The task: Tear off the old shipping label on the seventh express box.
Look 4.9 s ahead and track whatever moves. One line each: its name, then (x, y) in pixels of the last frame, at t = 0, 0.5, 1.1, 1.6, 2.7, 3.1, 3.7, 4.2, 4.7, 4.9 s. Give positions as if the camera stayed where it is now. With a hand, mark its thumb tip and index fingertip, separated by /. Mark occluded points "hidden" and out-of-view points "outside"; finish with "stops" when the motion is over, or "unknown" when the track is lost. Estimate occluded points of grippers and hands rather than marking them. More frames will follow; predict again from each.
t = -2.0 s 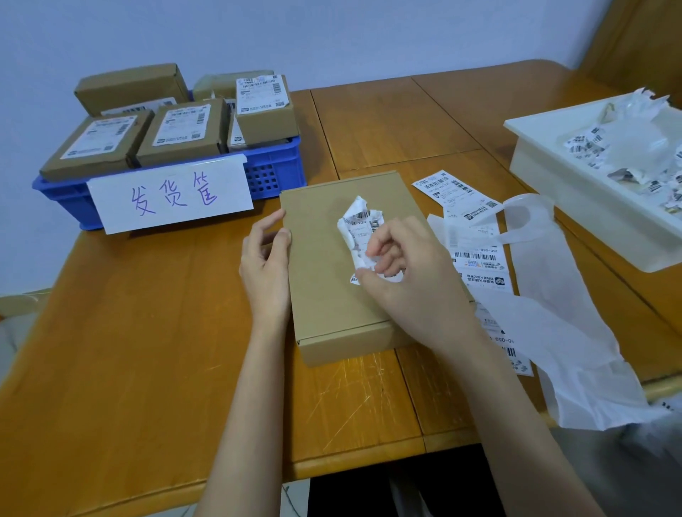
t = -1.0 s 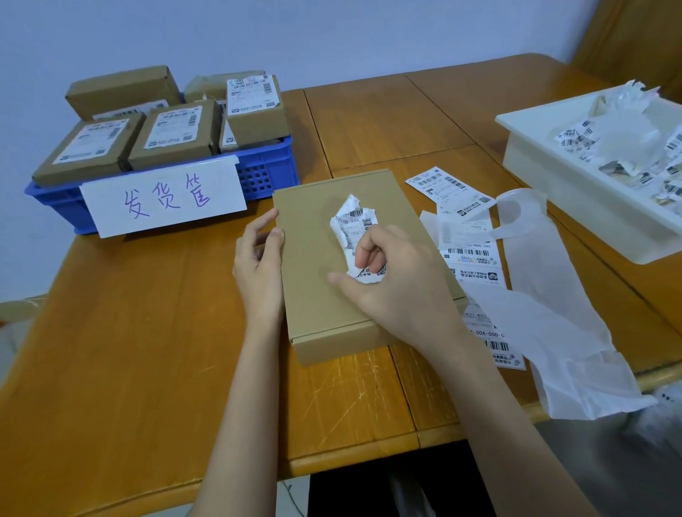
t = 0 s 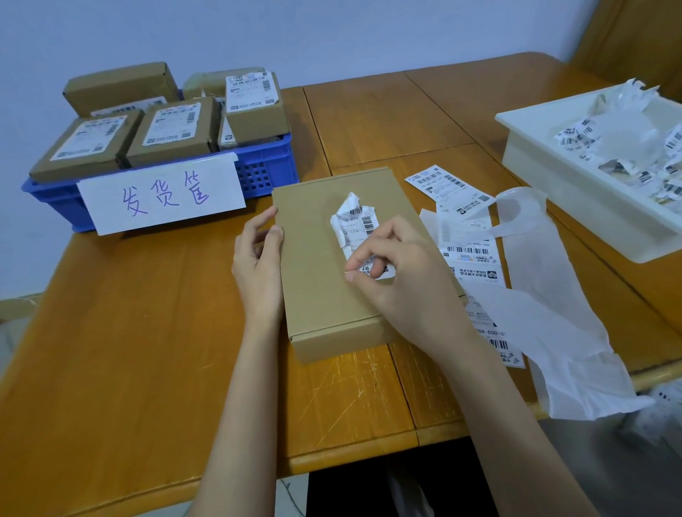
right hand: (350, 271)/(350, 271) (351, 273)/(351, 276) (366, 248)/(361, 259) (358, 261)/(362, 266) (370, 275)/(377, 273) (393, 247)/(386, 262) (387, 254)/(380, 261) (398, 255)/(392, 258) (400, 260)/(393, 260) (400, 245)/(394, 254)

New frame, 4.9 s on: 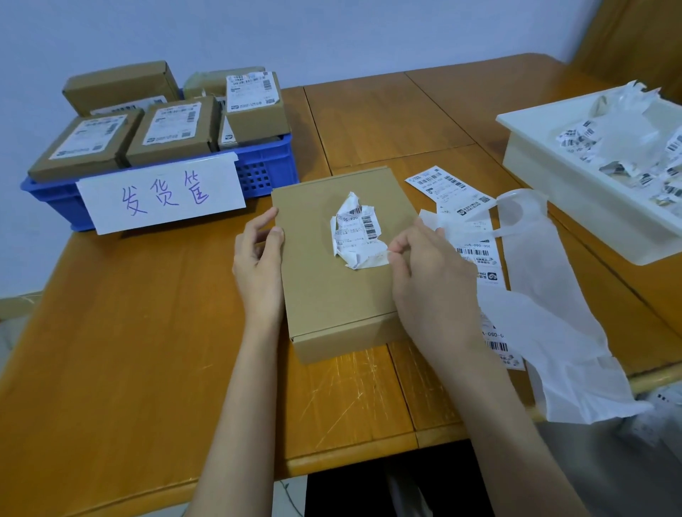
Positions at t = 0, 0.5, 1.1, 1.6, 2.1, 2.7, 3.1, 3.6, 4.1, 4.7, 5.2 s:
crumpled old shipping label: (357, 233) (357, 232) (357, 225) (366, 223) (368, 223) (385, 224) (389, 222) (394, 220) (384, 219) (373, 228) (372, 237)
right hand: (401, 247)/(394, 255) (351, 269)/(358, 260) (370, 247)/(377, 254) (379, 235)/(388, 247) (380, 236)/(389, 227) (397, 229)/(406, 245) (399, 223)/(414, 243) (413, 214)/(422, 244) (403, 209)/(387, 215) (381, 210)/(372, 179) (375, 215)/(362, 211)

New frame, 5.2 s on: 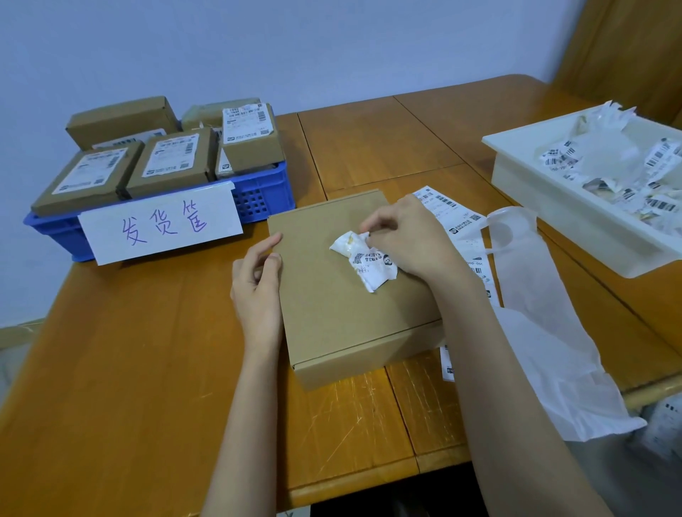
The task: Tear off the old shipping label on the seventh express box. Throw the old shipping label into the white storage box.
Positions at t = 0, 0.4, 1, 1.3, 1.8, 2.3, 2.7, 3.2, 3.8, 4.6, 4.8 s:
crumpled old shipping label: (365, 259) (367, 261) (356, 247) (383, 237) (419, 221) (595, 155) (674, 195) (645, 217) (632, 217) (642, 212) (646, 209)
left hand: (271, 257)/(278, 237) (272, 257)/(278, 236) (273, 257)/(279, 236) (271, 256)/(279, 235) (273, 255)/(268, 231) (444, 77)/(467, 70) (626, 215)/(623, 221) (627, 218)/(619, 210) (634, 218)/(626, 213) (637, 216)/(634, 215) (640, 217)/(632, 215)
right hand: (368, 238)/(355, 235) (374, 241)/(370, 244) (354, 241)/(358, 229) (395, 219)/(388, 226) (425, 206)/(421, 209) (583, 130)/(575, 141) outside (629, 196)/(642, 239) (662, 210)/(638, 222) (640, 206)/(643, 184) (657, 175)/(642, 207)

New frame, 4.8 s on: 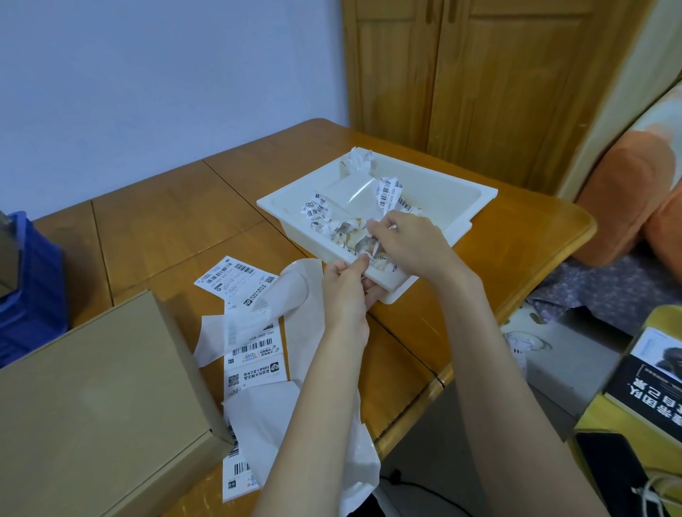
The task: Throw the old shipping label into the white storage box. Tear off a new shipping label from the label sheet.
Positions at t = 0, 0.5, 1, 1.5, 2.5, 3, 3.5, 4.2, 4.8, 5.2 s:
crumpled old shipping label: (370, 248) (371, 247) (367, 244) (369, 245) (383, 260) (383, 260) (383, 260) (383, 260) (383, 260) hidden
new white shipping label: (235, 281) (235, 281) (235, 281) (235, 281) (235, 281) (254, 278) (263, 272) (254, 275) (288, 261) (312, 251)
label sheet strip with translucent backing: (266, 383) (266, 383) (266, 383) (266, 383) (268, 384) (263, 390) (267, 392) (261, 398) (268, 394) (269, 391)
left hand: (368, 256)/(364, 256) (367, 256)/(361, 262) (361, 260)/(363, 258) (359, 259)/(364, 258) (247, 319)/(203, 293) (242, 322)/(244, 304) (242, 313)/(242, 287) (231, 311)/(234, 294) (214, 319)/(234, 279) (221, 317)/(235, 295)
right hand: (369, 218)/(375, 243) (386, 247)/(381, 257) (369, 252)/(378, 263) (364, 239)/(373, 237) (248, 315)/(256, 299) (274, 312)/(286, 262) (259, 297)/(258, 276) (264, 280)/(260, 284) (318, 245)/(309, 251) (339, 229)/(331, 234)

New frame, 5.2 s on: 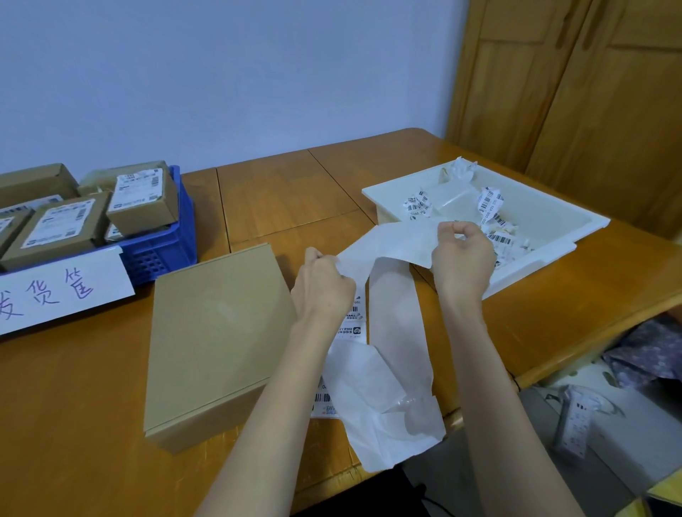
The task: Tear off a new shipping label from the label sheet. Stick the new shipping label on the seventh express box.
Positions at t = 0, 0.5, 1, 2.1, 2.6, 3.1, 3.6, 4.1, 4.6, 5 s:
new white shipping label: (408, 241) (432, 235) (449, 213) (374, 211) (303, 241) (227, 300) (231, 308) (232, 310) (227, 304) (226, 305)
left hand: (326, 276)/(338, 262) (336, 274)/(328, 277) (343, 277)/(323, 278) (354, 230)/(357, 235) (265, 258)/(264, 282) (181, 323)/(180, 343) (182, 327)/(188, 340) (196, 324)/(169, 327) (197, 326)/(177, 327) (195, 327)/(180, 329)
right hand: (448, 222)/(440, 225) (478, 213)/(470, 215) (497, 210)/(490, 213) (402, 217)/(400, 238) (323, 247)/(332, 266) (245, 308)/(250, 323) (255, 316)/(261, 323) (256, 305)/(248, 293) (220, 299)/(232, 266) (207, 297)/(212, 268)

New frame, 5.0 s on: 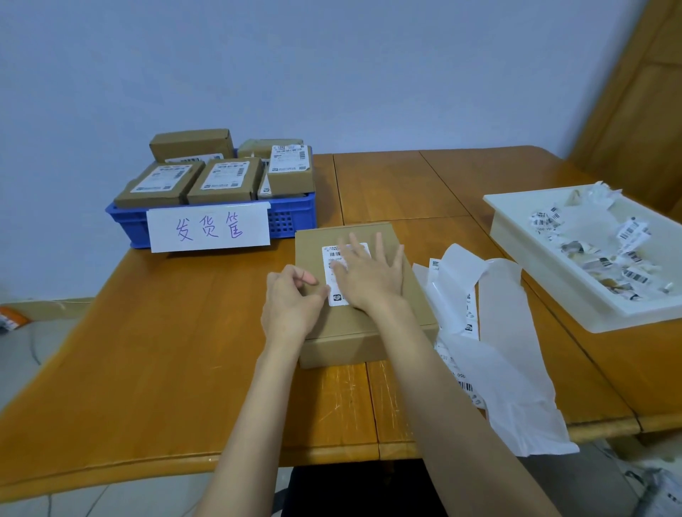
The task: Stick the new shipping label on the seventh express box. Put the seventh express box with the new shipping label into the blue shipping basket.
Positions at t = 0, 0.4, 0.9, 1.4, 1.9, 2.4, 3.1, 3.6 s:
flat brown cardboard express box: (356, 293) (356, 293) (356, 294) (305, 275) (224, 234) (172, 149) (175, 139) (182, 146)
new white shipping label: (338, 273) (350, 272) (351, 275) (303, 248) (224, 213) (166, 136) (172, 129) (183, 138)
left hand: (325, 282)/(314, 280) (338, 286)/(314, 273) (338, 294)/(303, 297) (286, 270)/(252, 280) (208, 236)/(192, 251) (162, 148)/(143, 177) (125, 146)/(102, 157) (136, 154)/(106, 171)
right hand: (338, 260)/(342, 236) (346, 288)/(408, 245) (365, 282)/(396, 284) (327, 271)/(370, 263) (248, 234)/(292, 225) (192, 138)/(235, 134) (225, 123)/(230, 138) (217, 137)/(238, 146)

